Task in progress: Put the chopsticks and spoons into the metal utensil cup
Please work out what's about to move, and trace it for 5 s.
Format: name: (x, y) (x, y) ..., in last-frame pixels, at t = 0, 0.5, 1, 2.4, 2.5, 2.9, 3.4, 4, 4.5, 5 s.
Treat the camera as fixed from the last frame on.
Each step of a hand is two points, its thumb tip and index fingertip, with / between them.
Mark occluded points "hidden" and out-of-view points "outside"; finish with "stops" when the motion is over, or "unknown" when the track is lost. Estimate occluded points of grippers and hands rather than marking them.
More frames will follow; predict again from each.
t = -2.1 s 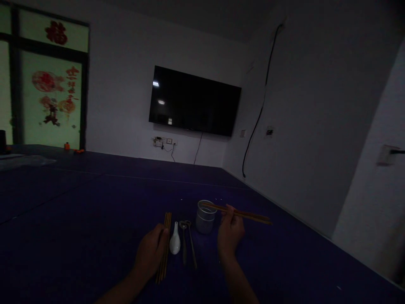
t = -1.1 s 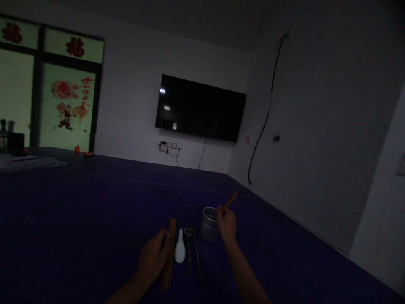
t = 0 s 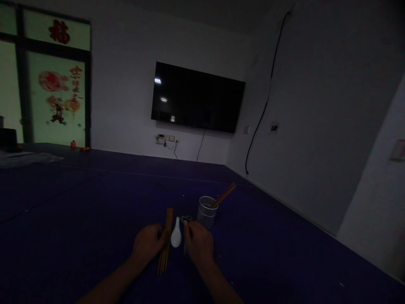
right hand: (187, 223)/(183, 230) (191, 224)/(186, 227) (192, 224)/(187, 229) (195, 225)/(192, 233) (195, 225)/(192, 232) (195, 225)/(191, 231) stops

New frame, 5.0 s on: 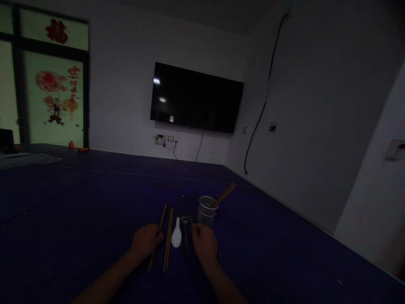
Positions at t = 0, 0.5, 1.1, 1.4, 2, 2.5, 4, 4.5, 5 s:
pair of wooden chopsticks: (158, 236) (177, 222) (187, 226) (188, 226) (207, 220) (242, 201) (219, 197) stops
left hand: (160, 233)/(157, 240) (170, 232)/(169, 238) (175, 237)/(176, 242) (178, 241)/(176, 241) (177, 237)/(174, 241) (173, 230)/(172, 238) (172, 230)/(171, 241) stops
right hand: (195, 225)/(192, 229) (182, 229)/(178, 224) (181, 229)/(177, 235) (184, 228)/(178, 236) (202, 221)/(195, 223) (234, 199)/(229, 200) (215, 205)/(210, 212) (220, 207)/(214, 208) (219, 207)/(212, 205)

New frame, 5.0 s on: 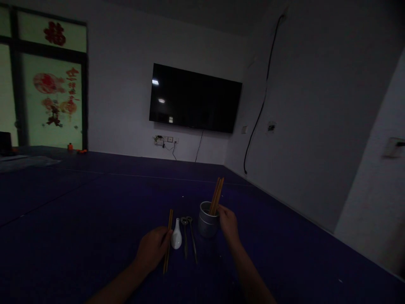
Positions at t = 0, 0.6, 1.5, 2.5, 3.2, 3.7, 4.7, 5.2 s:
pair of wooden chopsticks: (168, 241) (168, 241) (168, 240) (162, 238) (163, 228) (190, 224) (223, 200) (223, 200)
left hand: (171, 231)/(169, 242) (169, 237)/(166, 245) (172, 246)/(166, 255) (166, 244)/(161, 251) (163, 238)/(161, 243) (176, 244)/(176, 248) (176, 238)/(174, 245) (175, 238)/(173, 246)
right hand: (219, 207)/(212, 205) (218, 208)/(215, 206) (217, 206)/(215, 202) (183, 231)/(178, 232) (182, 231)/(178, 233) (184, 226)/(180, 229) (219, 203)/(217, 210) unknown

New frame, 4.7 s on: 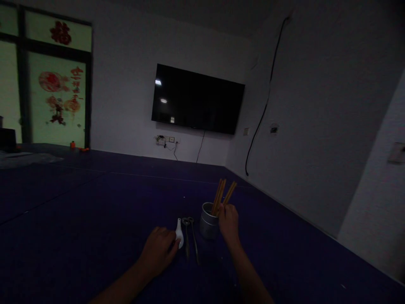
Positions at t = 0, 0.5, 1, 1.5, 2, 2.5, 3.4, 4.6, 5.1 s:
white ceramic spoon: (180, 235) (180, 235) (180, 235) (180, 235) (180, 236) (178, 235) (175, 225) (185, 231) (189, 227)
left hand: (177, 238)/(175, 245) (176, 239)/(174, 246) (176, 238)/(174, 246) (175, 240)/(176, 239) (171, 247)/(185, 231) (172, 248)/(182, 237) (173, 249)/(183, 241) (182, 252)/(184, 258) (180, 253)/(179, 262)

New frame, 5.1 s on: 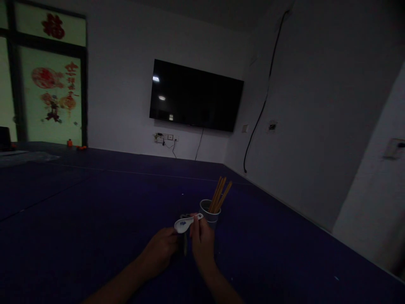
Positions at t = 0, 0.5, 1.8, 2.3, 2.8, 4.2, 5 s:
white ceramic spoon: (187, 223) (218, 210) (216, 209) (215, 209) (217, 210) stops
metal spoon: (185, 240) (185, 240) (185, 240) (185, 240) (185, 240) (185, 231) (185, 230)
right hand: (195, 218)/(188, 219) (223, 212)/(218, 210) (215, 208)/(217, 204) (217, 207)/(219, 205) (216, 208)/(214, 210) (182, 239)/(187, 242) (185, 238)/(186, 243)

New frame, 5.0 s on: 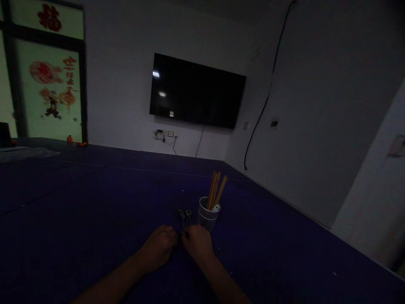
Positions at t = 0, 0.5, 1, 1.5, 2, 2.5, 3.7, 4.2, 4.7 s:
metal spoon: (184, 225) (182, 226) (180, 206) (169, 210) (191, 208) (226, 204) (221, 206) stops
left hand: (171, 245)/(176, 252) (170, 243)/(177, 248) (169, 230)/(183, 213) (167, 231)/(178, 211) (170, 231)/(179, 211) (172, 232)/(182, 213) (173, 235)/(184, 219) (172, 235)/(185, 220) (173, 236)/(183, 227)
right hand: (185, 234)/(186, 238) (187, 233)/(185, 238) (185, 221)/(179, 225) (177, 226)/(173, 225) (197, 219)/(192, 210) (238, 204)/(232, 203) (220, 202)/(218, 209) (203, 212)/(203, 208) (190, 228)/(190, 231)

